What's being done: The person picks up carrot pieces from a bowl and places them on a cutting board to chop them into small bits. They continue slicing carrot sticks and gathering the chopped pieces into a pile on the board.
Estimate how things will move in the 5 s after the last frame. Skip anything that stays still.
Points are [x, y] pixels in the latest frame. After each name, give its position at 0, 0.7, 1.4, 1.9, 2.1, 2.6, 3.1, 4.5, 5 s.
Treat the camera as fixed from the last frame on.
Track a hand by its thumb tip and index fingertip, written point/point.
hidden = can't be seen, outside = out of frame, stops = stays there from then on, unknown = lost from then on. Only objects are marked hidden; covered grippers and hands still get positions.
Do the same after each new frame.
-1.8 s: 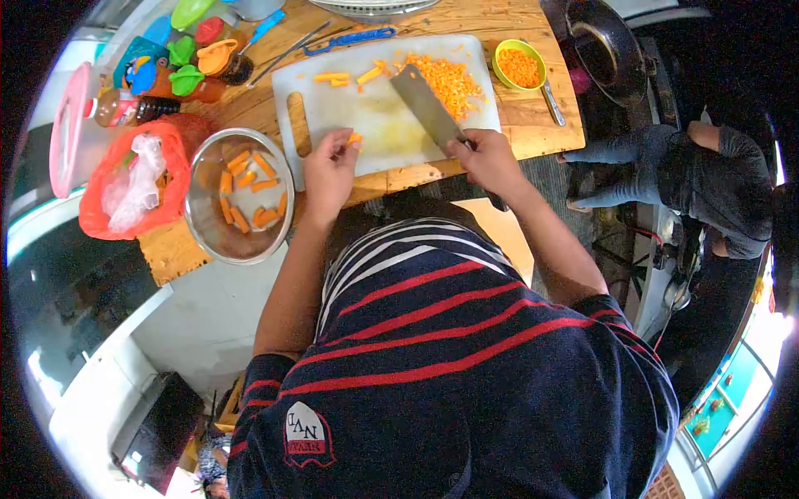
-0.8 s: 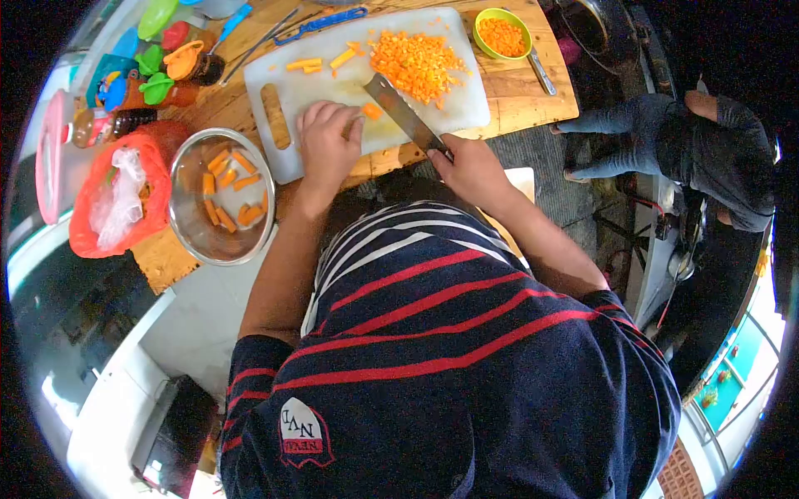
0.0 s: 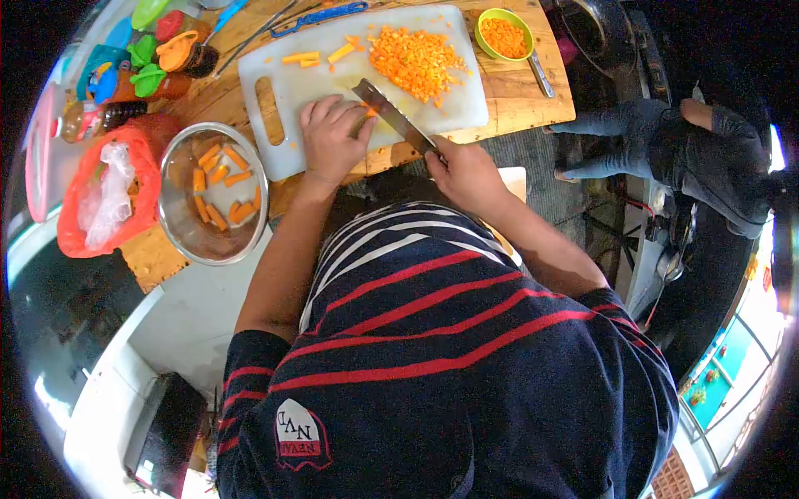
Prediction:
steel cleaver with black handle: [397, 121] [394, 119] [393, 119] [380, 108] [383, 106] [382, 113] [378, 115] [407, 102] [408, 120]
right hand: [428, 153]/[436, 154] [428, 150]/[433, 148] [424, 153]/[433, 150] [409, 140]/[419, 138] [409, 137]/[419, 136] [412, 145]/[421, 143] [413, 146]/[420, 142] [431, 138]/[438, 137] [433, 156]/[434, 143]

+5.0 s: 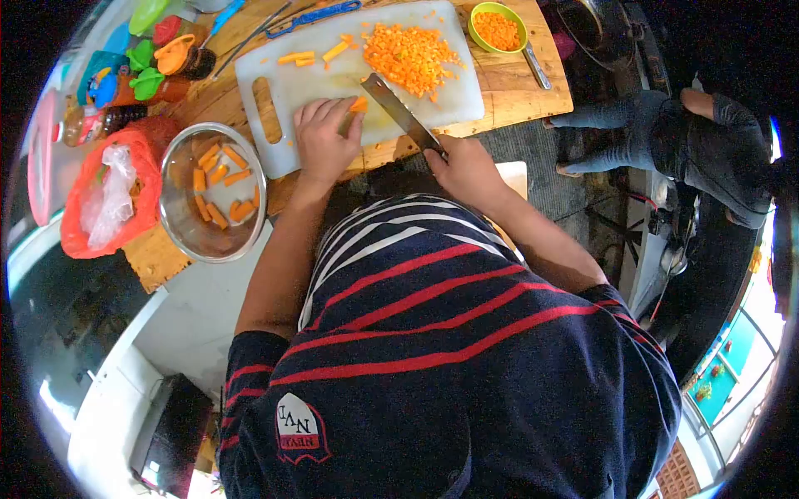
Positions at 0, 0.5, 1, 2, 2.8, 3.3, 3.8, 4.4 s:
steel cleaver with black handle: [403, 115] [399, 117] [392, 116] [368, 107] [367, 108] [363, 106] [353, 94] [355, 104]
right hand: [428, 149]/[430, 136] [423, 149]/[425, 139] [422, 151]/[428, 145] [405, 141]/[409, 138] [397, 139]/[408, 140] [395, 138]/[405, 137] [382, 126]/[394, 125] [389, 139]/[397, 135]

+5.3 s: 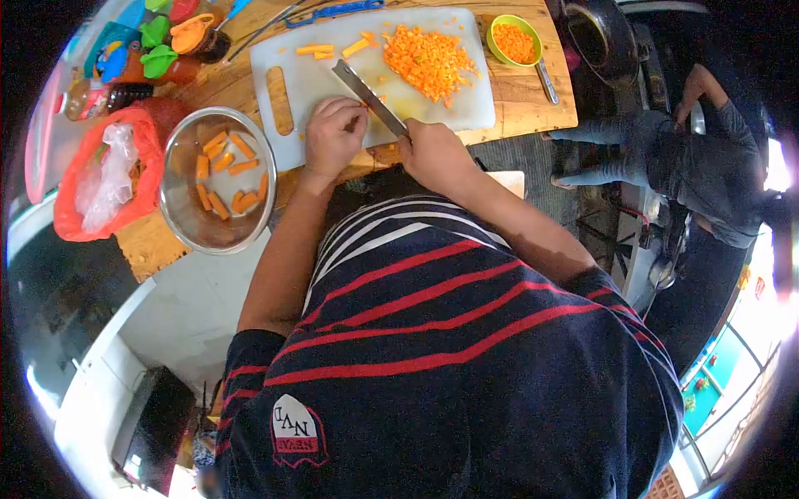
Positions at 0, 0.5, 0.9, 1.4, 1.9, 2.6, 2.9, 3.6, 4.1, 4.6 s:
steel cleaver with black handle: [373, 102] [367, 101] [370, 91] [369, 100] [361, 98] [391, 104] [393, 118] [429, 115] [430, 126] [425, 105]
orange carrot stick: [366, 106] [363, 107] [365, 110] [362, 111] [362, 112] [341, 117] [342, 119] [346, 103] [347, 83] [356, 76]
left hand: [363, 110]/[363, 107] [359, 110]/[359, 107] [361, 110]/[360, 106] [359, 110]/[359, 106] [359, 112]/[358, 106] [333, 98]/[334, 89] [325, 114]/[332, 102] [337, 97]/[333, 90] [338, 88]/[337, 78] [354, 98]/[340, 76]
right hand: [403, 138]/[412, 138] [396, 135]/[405, 135] [396, 131]/[404, 126] [397, 134]/[405, 135] [392, 133]/[399, 130] [417, 139]/[427, 143] [424, 149]/[430, 147] [449, 151]/[448, 134] [454, 161]/[458, 152] [452, 142]/[466, 117]

